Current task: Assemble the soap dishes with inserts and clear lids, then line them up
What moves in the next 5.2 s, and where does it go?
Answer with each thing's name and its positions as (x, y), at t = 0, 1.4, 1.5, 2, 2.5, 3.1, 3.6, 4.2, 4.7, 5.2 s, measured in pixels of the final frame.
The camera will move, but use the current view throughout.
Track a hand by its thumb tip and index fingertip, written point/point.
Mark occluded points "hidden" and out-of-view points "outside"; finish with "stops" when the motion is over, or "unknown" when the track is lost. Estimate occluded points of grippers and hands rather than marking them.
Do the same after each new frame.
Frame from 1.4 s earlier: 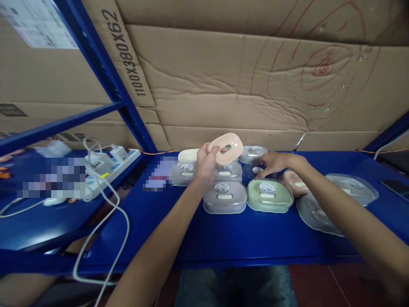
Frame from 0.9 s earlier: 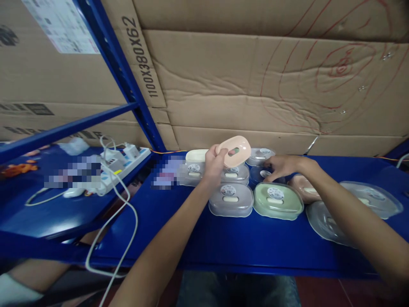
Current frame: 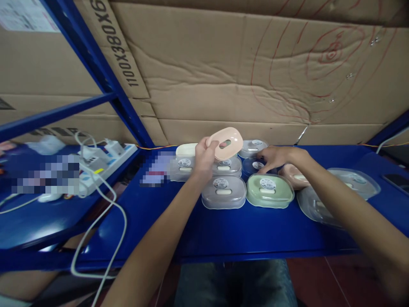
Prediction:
peach slotted soap dish: (226, 143) (227, 143) (228, 143) (231, 144) (234, 147) (243, 160) (240, 165) (242, 158) (243, 163) (243, 162)
clear lid with sticker: (318, 203) (324, 204) (324, 204) (317, 159) (313, 145) (247, 159) (242, 163) (245, 157) (245, 161) (245, 161)
left hand: (221, 141)/(217, 140) (223, 140)/(219, 138) (223, 140)/(220, 140) (221, 129)/(223, 137) (225, 130)/(225, 140) (237, 135)/(246, 145) (246, 144)/(244, 150) (242, 135)/(253, 146) (248, 155)/(247, 147) (249, 164)/(246, 148)
right hand: (258, 177)/(261, 167) (319, 225)/(315, 191) (318, 222)/(315, 191) (301, 177)/(312, 135) (313, 149)/(303, 120) (237, 177)/(233, 144) (234, 179)/(231, 149) (239, 173)/(238, 134) (234, 180)/(233, 140) (237, 180)/(234, 143)

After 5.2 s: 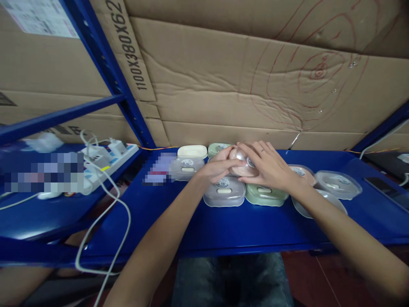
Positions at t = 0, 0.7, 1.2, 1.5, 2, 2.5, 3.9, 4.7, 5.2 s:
peach slotted soap dish: (243, 162) (263, 156) (273, 156) (275, 155) (270, 150) (232, 163) (235, 172) (284, 152) (281, 153)
clear lid with sticker: (245, 161) (269, 157) (280, 157) (281, 154) (280, 153) (236, 163) (237, 171) (285, 149) (282, 150)
cream soap dish insert: (192, 152) (192, 152) (199, 150) (199, 150) (197, 129) (223, 156) hidden hidden hidden
right hand: (237, 178)/(235, 145) (259, 172)/(262, 139) (267, 173)/(272, 138) (269, 169)/(277, 133) (262, 165)/(281, 126) (232, 178)/(223, 145) (236, 182)/(227, 152) (284, 160)/(278, 144) (281, 159)/(277, 147)

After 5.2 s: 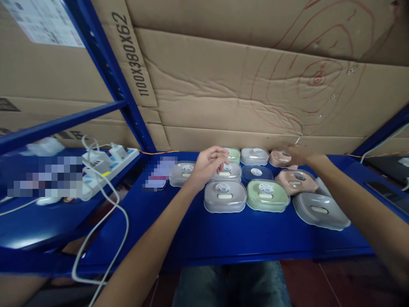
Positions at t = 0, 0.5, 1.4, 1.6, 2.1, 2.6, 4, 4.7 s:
clear lid with sticker: (258, 174) (260, 175) (298, 180) (309, 182) (329, 207) (325, 207) (304, 203) (288, 185)
gray soap dish: (321, 211) (321, 211) (321, 211) (321, 211) (321, 211) (321, 211) (302, 207) (287, 189)
green lidded soap dish: (267, 196) (267, 196) (267, 196) (267, 196) (267, 196) (267, 196) (264, 188) (258, 179)
peach lidded soap dish: (297, 182) (297, 182) (297, 182) (297, 182) (297, 182) (297, 182) (297, 182) (294, 170)
left hand: (231, 157)/(229, 155) (237, 171)/(238, 164) (239, 182)/(241, 176) (240, 182)/(242, 175) (240, 181)/(242, 173) (239, 180)/(241, 172) (242, 179)/(240, 175) (249, 196)/(258, 181)
right hand: (281, 164)/(278, 152) (265, 178)/(256, 169) unknown

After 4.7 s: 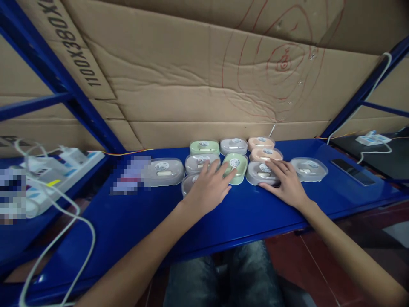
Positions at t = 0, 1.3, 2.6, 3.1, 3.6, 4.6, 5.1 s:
clear lid with sticker: (263, 170) (247, 176) stops
gray soap dish: (263, 174) (247, 181) stops
green lidded soap dish: (235, 168) (244, 159) stops
gray lidded soap dish: (195, 186) (205, 187) (210, 185) (210, 185) (185, 197) (174, 167) (173, 167)
gray lidded soap dish: (164, 172) (164, 172) hidden (175, 151) stops
left hand: (228, 185)/(236, 170) (218, 198)/(217, 172) unknown
right hand: (262, 183)/(264, 162) (250, 192)/(247, 168) (250, 191)/(249, 167) (250, 191)/(249, 167) (251, 190)/(249, 167) (251, 190)/(249, 168) (283, 174)/(287, 154)

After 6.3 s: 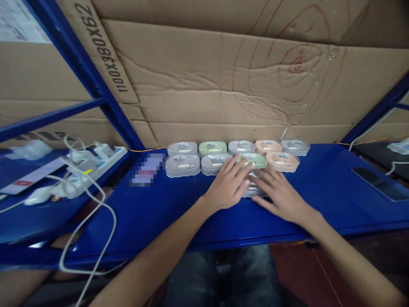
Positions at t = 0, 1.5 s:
clear lid with sticker: (253, 183) (305, 157)
gray soap dish: (253, 188) (305, 161)
left hand: (247, 182)/(253, 166) (210, 171)/(205, 155)
right hand: (255, 196)/(250, 177) (299, 165)/(302, 155)

